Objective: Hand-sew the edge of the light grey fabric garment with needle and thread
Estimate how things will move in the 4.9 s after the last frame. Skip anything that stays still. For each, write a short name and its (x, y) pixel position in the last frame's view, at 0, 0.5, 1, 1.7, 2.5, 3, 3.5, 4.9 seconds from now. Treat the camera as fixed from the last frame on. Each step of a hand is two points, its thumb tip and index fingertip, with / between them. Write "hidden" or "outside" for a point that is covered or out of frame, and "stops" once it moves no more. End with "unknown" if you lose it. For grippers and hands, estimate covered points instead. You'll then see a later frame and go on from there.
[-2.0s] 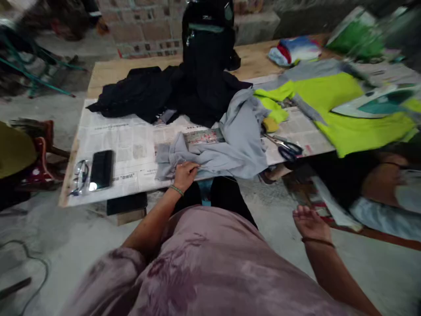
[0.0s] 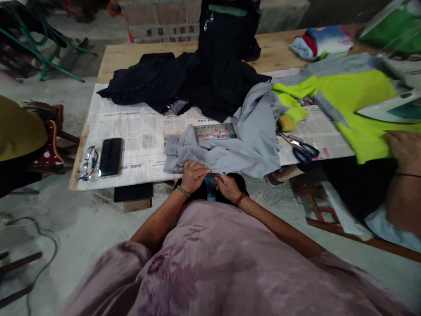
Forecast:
sewing needle with thread: (214, 175) (213, 172) (213, 172) (222, 173) (216, 170) (213, 168) (229, 145) hidden
right hand: (215, 178)/(213, 182) (214, 174)/(214, 180) (213, 174)/(210, 178) (227, 178)/(227, 184) (212, 161)/(212, 164) (214, 153)/(218, 157) (230, 139)/(232, 138) outside

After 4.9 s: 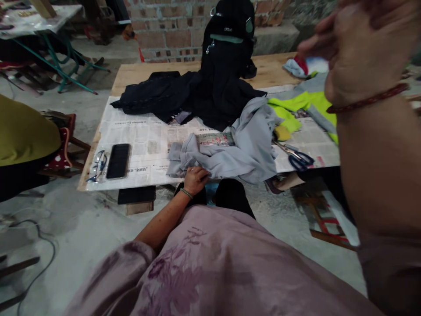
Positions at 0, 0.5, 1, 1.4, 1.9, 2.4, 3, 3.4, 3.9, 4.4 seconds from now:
sewing needle with thread: hidden (221, 171) (225, 168) (227, 166) (230, 164) hidden hidden hidden hidden hidden
left hand: (208, 177)/(209, 175) (207, 179)/(208, 179) (181, 177)/(182, 177) (188, 165)/(188, 156) (188, 166)/(186, 154) (184, 187)/(179, 185) (205, 180)/(206, 182) (199, 181)/(198, 183) (199, 177)/(196, 178) (202, 176)/(201, 177)
right hand: (342, 12)/(345, 0) (222, 171)/(217, 173) (227, 168)/(223, 168) (228, 167)/(224, 166) (228, 166)/(224, 166) (229, 166)/(224, 166) (229, 166)/(224, 165) (229, 166)/(225, 165) (230, 165)/(225, 165) (224, 178)/(216, 177)

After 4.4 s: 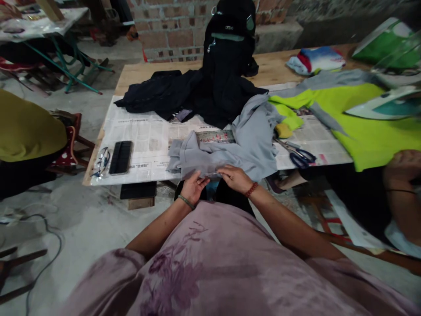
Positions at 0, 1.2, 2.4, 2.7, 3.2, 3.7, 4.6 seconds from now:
left hand: (201, 172)/(200, 173) (210, 175)/(206, 176) (209, 176)/(205, 176) (209, 176)/(205, 177) (210, 176)/(206, 177) (205, 175)/(204, 178) (206, 171)/(207, 171)
right hand: (221, 174)/(214, 174) (216, 175)/(216, 176) (218, 176)/(216, 171) (213, 172)/(212, 173) (213, 174)/(210, 175) (218, 174)/(217, 179) (212, 176)/(213, 174)

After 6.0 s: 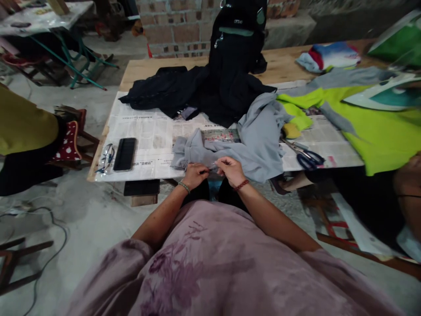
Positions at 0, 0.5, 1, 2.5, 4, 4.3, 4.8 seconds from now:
sewing needle with thread: (214, 164) (217, 157) hidden (210, 177) hidden (210, 175) (215, 168)
right hand: (214, 161)/(217, 163) (219, 149)/(220, 154) (283, 107)/(280, 110) (214, 182)/(211, 183) (210, 174)/(209, 178) (209, 177)/(207, 179) (215, 189)/(214, 191)

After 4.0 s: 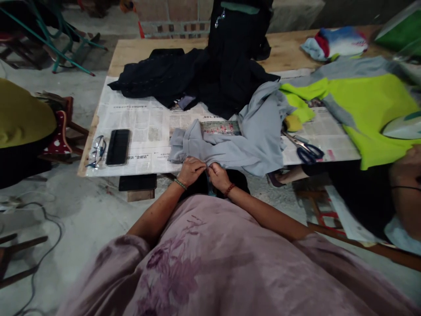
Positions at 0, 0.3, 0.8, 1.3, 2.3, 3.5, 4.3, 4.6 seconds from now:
sewing needle with thread: hidden (208, 169) (214, 162) (222, 153) (208, 161) (261, 112) hidden hidden
right hand: (208, 168)/(208, 173) (208, 171)/(206, 173) (214, 183)/(213, 185) (218, 156)/(217, 159) (207, 154)/(209, 158) (251, 108)/(246, 107) (246, 142)/(246, 144) (249, 140)/(248, 141)

